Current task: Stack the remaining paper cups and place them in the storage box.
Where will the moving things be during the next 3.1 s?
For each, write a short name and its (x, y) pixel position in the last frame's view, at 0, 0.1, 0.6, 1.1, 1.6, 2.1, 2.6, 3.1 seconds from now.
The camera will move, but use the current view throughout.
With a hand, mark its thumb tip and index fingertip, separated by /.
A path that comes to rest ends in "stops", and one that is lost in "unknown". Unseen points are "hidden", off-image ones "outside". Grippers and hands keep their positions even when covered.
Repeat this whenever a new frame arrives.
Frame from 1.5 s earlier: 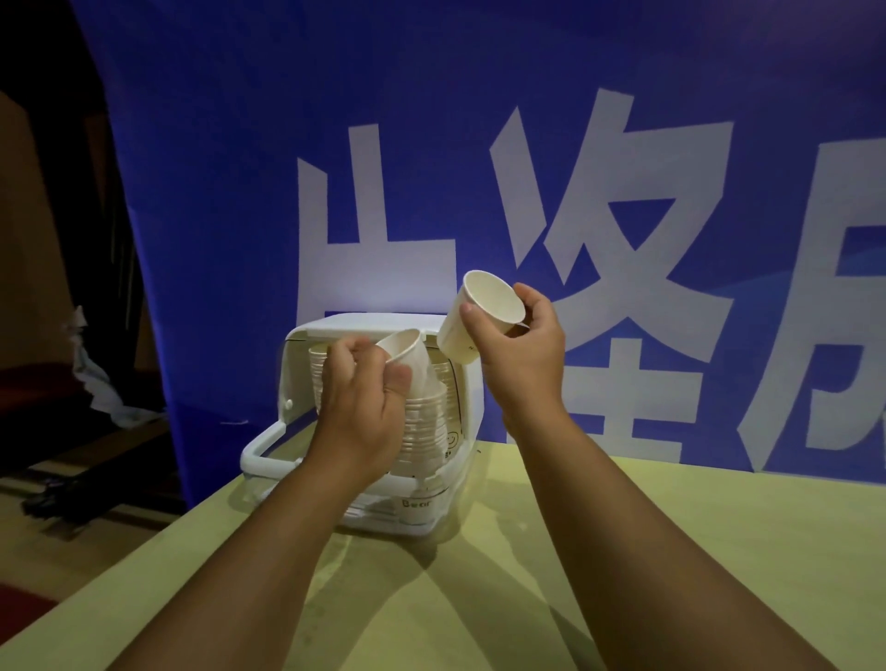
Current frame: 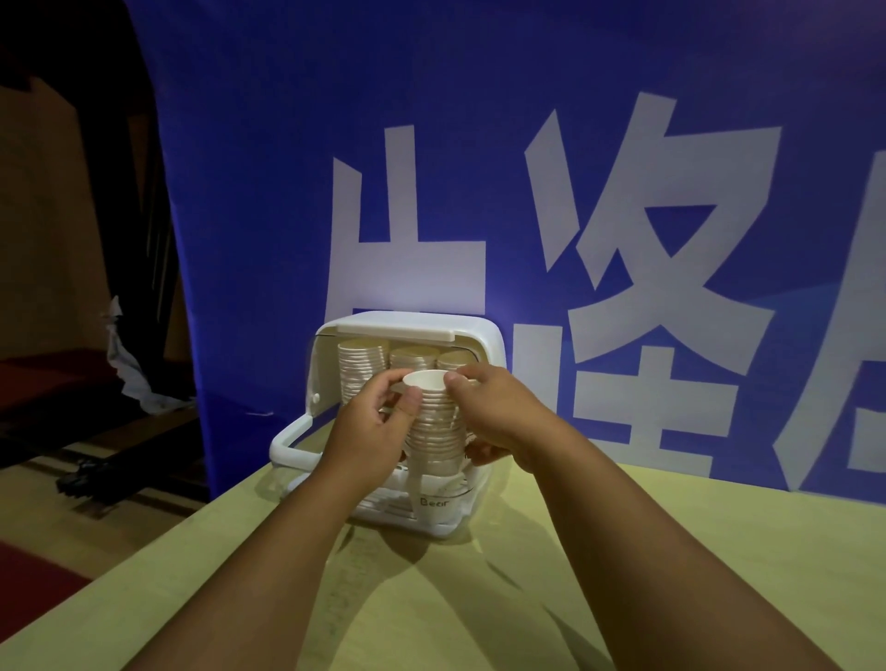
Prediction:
stack of white paper cups: (433, 433) (427, 417) (405, 414) (406, 417) stops
clear storage box lid with white handle: (399, 333) (399, 333) (399, 333) (399, 333) (410, 333) (398, 346) (396, 365) (382, 398)
left hand: (416, 385)/(418, 370) (412, 382)/(411, 362) (385, 385)/(375, 352) (384, 389)/(384, 359) (416, 351)/(388, 305) (393, 371)/(375, 343) (396, 412)/(361, 383) (410, 476)/(372, 454)
right hand: (449, 370)/(450, 370) (441, 368)/(444, 362) (422, 404)/(413, 368) (416, 412)/(426, 379) (474, 369)/(474, 336) (466, 363)/(468, 366) (444, 401)/(467, 382) (435, 458)/(478, 395)

